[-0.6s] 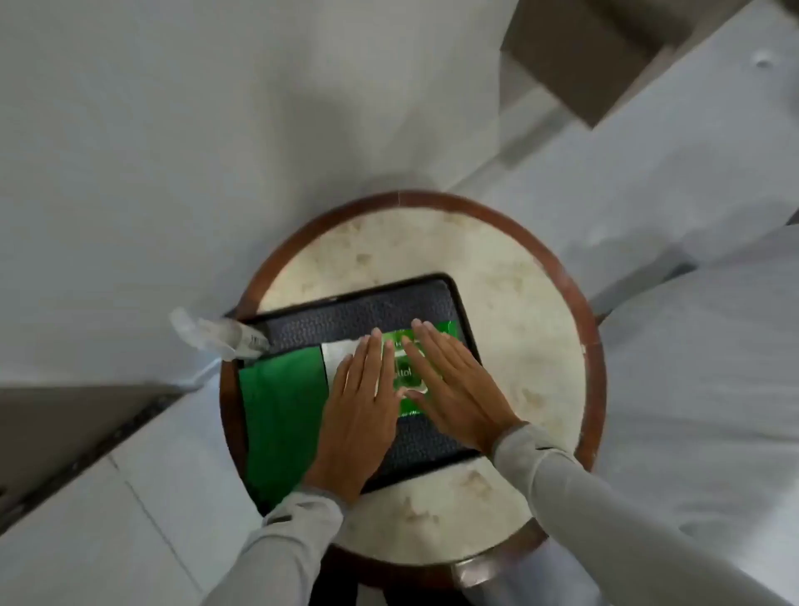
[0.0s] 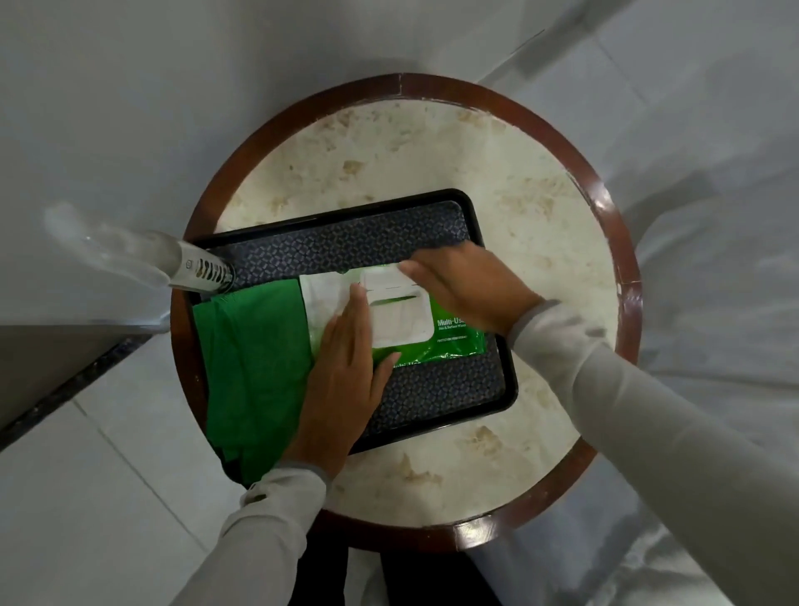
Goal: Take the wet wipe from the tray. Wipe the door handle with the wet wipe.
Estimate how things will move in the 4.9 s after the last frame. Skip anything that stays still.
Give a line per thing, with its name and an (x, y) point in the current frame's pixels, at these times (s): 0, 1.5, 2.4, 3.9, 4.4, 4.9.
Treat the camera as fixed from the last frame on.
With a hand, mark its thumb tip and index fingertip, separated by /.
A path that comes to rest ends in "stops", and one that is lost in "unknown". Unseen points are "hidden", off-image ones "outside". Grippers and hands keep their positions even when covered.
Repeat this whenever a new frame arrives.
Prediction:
green wet wipe pack: (395, 317) (333, 317) stops

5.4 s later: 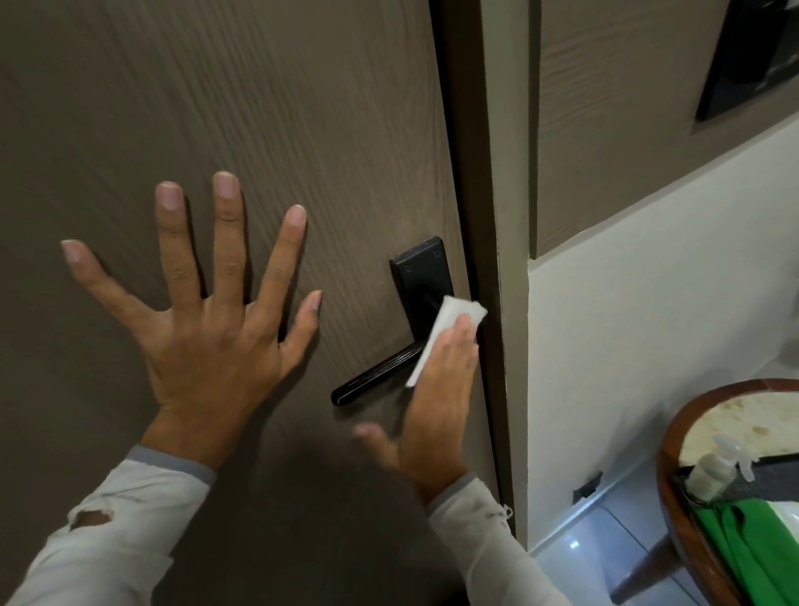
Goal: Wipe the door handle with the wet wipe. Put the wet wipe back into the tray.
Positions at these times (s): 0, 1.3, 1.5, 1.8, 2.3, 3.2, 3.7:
white wet wipe: (447, 331) (418, 351) (431, 345) (410, 356) (417, 348) (371, 402) outside
black lever door handle: (390, 369) (395, 398) (393, 398) (379, 389) (382, 370) (382, 370) hidden
left hand: (307, 284)/(270, 204) (311, 287)/(277, 207) (313, 283)/(275, 201) (311, 281)/(271, 198) (313, 282)/(274, 199) (281, 309)/(223, 278) outside
right hand: (362, 406)/(450, 324) (352, 421)/(424, 339) (353, 422)/(433, 336) (392, 389)/(410, 348) (389, 387)/(414, 338) (382, 444)/(367, 397) outside

